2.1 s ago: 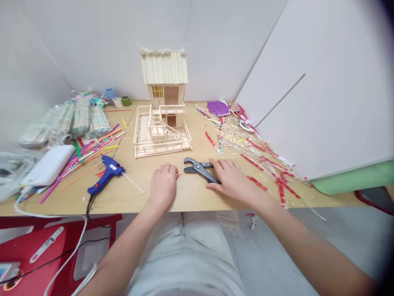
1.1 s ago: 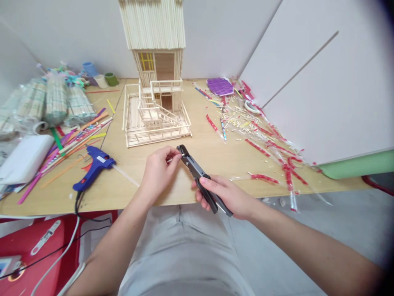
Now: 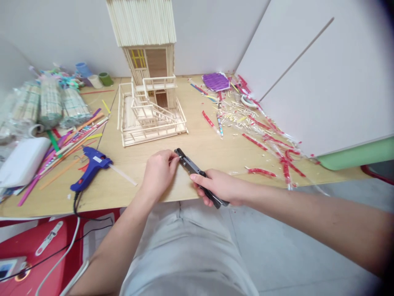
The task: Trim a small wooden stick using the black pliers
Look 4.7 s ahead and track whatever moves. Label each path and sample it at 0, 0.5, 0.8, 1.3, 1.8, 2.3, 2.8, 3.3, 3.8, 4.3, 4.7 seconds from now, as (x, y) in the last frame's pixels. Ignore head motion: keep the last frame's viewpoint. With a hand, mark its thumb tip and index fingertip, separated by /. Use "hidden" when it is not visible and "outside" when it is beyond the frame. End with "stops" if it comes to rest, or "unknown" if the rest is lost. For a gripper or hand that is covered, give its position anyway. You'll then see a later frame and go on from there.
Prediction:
right hand: (188, 176)/(199, 191) (188, 179)/(200, 193) (190, 181)/(198, 191) (191, 172)/(195, 189) (191, 173)/(196, 188) (191, 172)/(198, 189) (188, 173)/(199, 190) (191, 168)/(195, 188) stops

